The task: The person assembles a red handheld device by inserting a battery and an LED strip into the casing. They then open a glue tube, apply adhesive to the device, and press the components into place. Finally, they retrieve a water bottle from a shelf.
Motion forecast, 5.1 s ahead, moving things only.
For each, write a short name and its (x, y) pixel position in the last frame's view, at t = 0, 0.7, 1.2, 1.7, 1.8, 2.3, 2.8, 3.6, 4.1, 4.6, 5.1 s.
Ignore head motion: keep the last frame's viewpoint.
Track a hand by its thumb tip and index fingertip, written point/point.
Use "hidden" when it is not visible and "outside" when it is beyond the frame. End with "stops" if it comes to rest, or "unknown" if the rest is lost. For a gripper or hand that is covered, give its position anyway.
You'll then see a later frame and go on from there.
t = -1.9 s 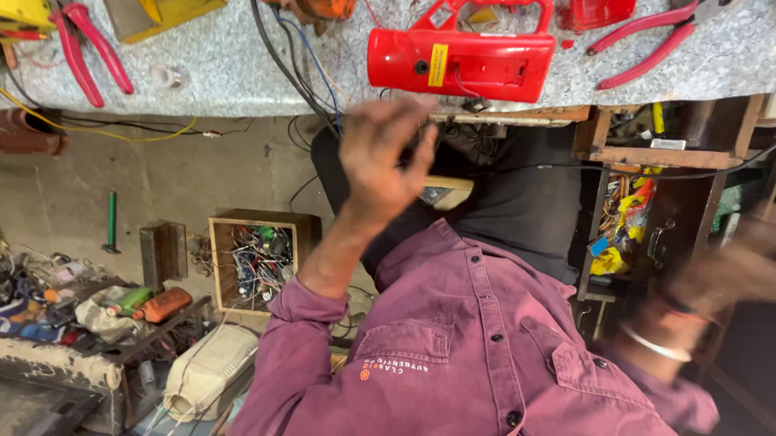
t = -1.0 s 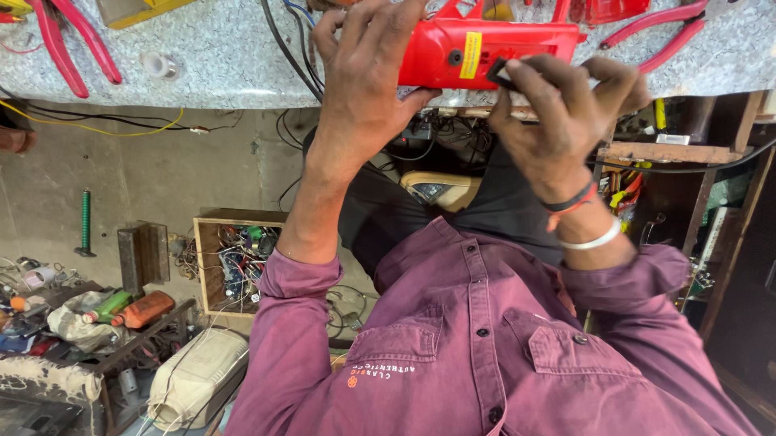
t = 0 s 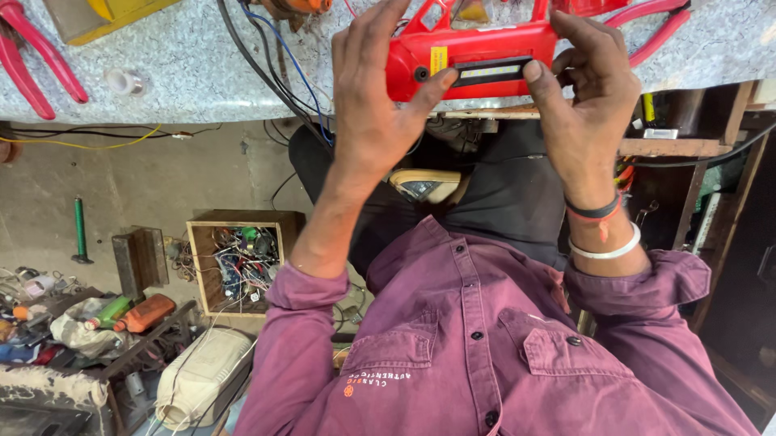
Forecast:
red handheld torch casing: (461, 58) (470, 64) (468, 64) (467, 65) (467, 66) (466, 66) (467, 67) (475, 77) (475, 72) stops
black-framed LED strip: (490, 71) (495, 71) (495, 73) (496, 74) (498, 74) (495, 74) (495, 75) (494, 91) (496, 80) stops
left hand: (456, 76)/outside (459, 73)/(424, 16) (460, 74)/(418, 17) (465, 74)/(406, 11) (465, 75)/(407, 9) (462, 76)/(400, 8) (461, 81)/(397, 5) (455, 131)/(449, 59) (451, 121)/(443, 47) (457, 124)/(450, 48) (459, 117)/(446, 50)
right hand: (527, 71)/(561, 24) (523, 69)/(564, 29) (527, 73)/(561, 28) (530, 71)/(567, 16) (538, 68)/(567, 13) (525, 67)/(559, 20) (536, 69)/(560, 19) (532, 90)/(573, 54) (539, 93)/(564, 59) (505, 111)/(503, 91) (499, 114)/(509, 93)

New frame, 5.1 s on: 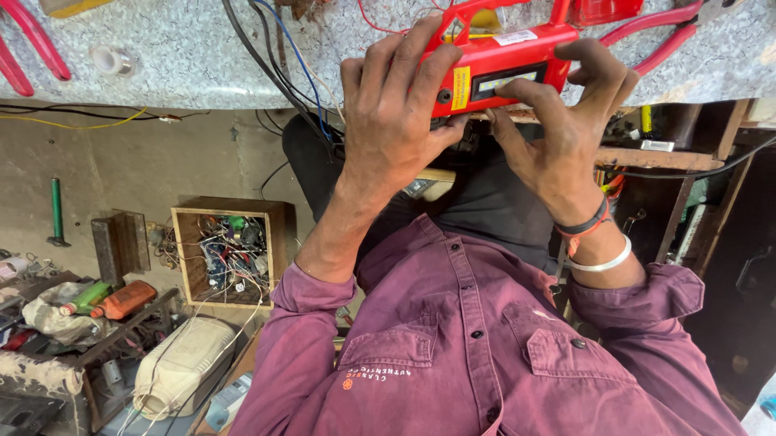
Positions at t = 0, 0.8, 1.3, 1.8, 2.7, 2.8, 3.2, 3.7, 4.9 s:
left hand: (459, 117)/(452, 49) (456, 113)/(445, 43) (457, 112)/(444, 43) (453, 114)/(443, 43) (453, 111)/(442, 43) (454, 113)/(442, 47) (457, 125)/(447, 53) (440, 114)/(430, 43) (337, 234)/(322, 125)
right hand: (499, 117)/(511, 96) (542, 116)/(538, 85) (579, 103)/(610, 60) (637, 62)/(662, 29) (627, 76)/(647, 49) (629, 79)/(647, 51) (618, 92)/(640, 67) (610, 69)/(642, 50) (421, 291)/(375, 187)

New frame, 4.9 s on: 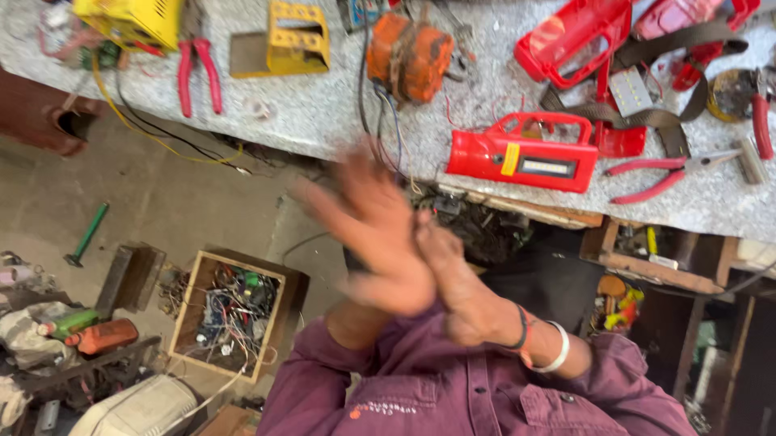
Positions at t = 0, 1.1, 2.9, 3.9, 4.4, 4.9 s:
left hand: (387, 265)/(399, 178) (448, 333)/(472, 163) (524, 66)/(528, 54) unknown
right hand: (454, 331)/(429, 232) (636, 348)/(716, 222) (630, 235)/(646, 224) (610, 238)/(630, 226) (595, 236)/(616, 224) (597, 238)/(618, 227)

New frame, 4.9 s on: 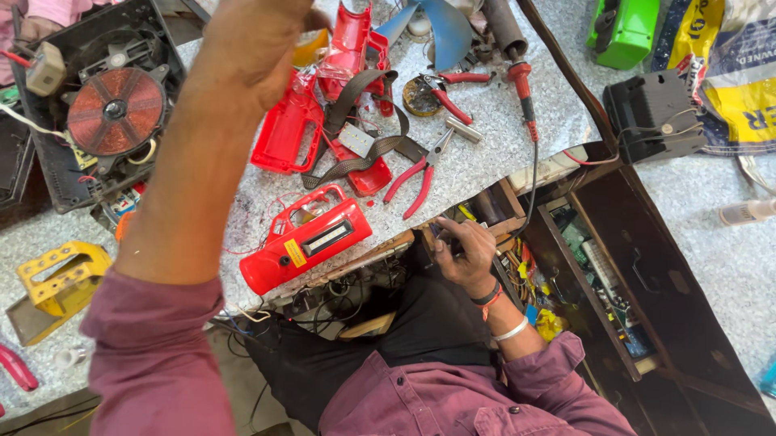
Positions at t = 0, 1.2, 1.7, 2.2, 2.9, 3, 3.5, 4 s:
left hand: outside (291, 150)/(281, 121) (287, 280)/(264, 245) (314, 326)/(285, 310) (307, 305)/(256, 287) (316, 312)/(265, 294) (325, 306)/(266, 288) (323, 275)/(293, 256)
right hand: (436, 236)/(441, 219) (445, 230)/(447, 215) (462, 224)/(467, 205) (433, 207)/(438, 189) (368, 238)/(346, 210) (377, 235)/(357, 194) (377, 235)/(353, 195) (371, 243)/(356, 212)

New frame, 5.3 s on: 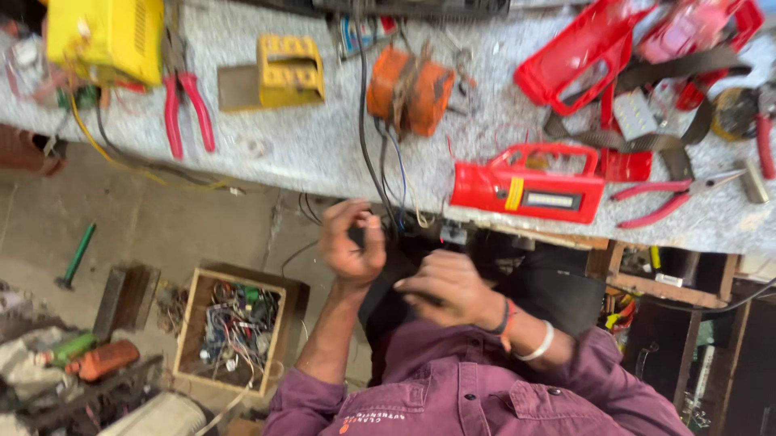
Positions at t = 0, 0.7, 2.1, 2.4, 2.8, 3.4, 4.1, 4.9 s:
left hand: (368, 217)/(359, 202) (194, 183)/(173, 147) (24, 375)/(13, 369) (2, 384)/(10, 376) outside outside outside outside
right hand: (410, 292)/(406, 286) (312, 223)/(310, 210) (53, 288)/(29, 279) (28, 262)/(14, 252) outside outside outside outside

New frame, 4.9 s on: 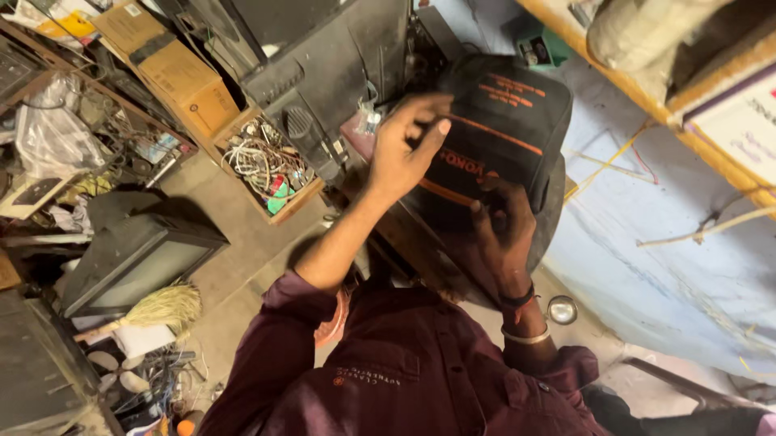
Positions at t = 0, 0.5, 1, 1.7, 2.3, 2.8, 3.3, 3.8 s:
left hand: (447, 129)/(446, 102) outside outside outside outside unknown
right hand: (476, 201)/(487, 190) (464, 168)/(473, 151) (475, 161)/(486, 143) (488, 163)/(500, 145) unknown

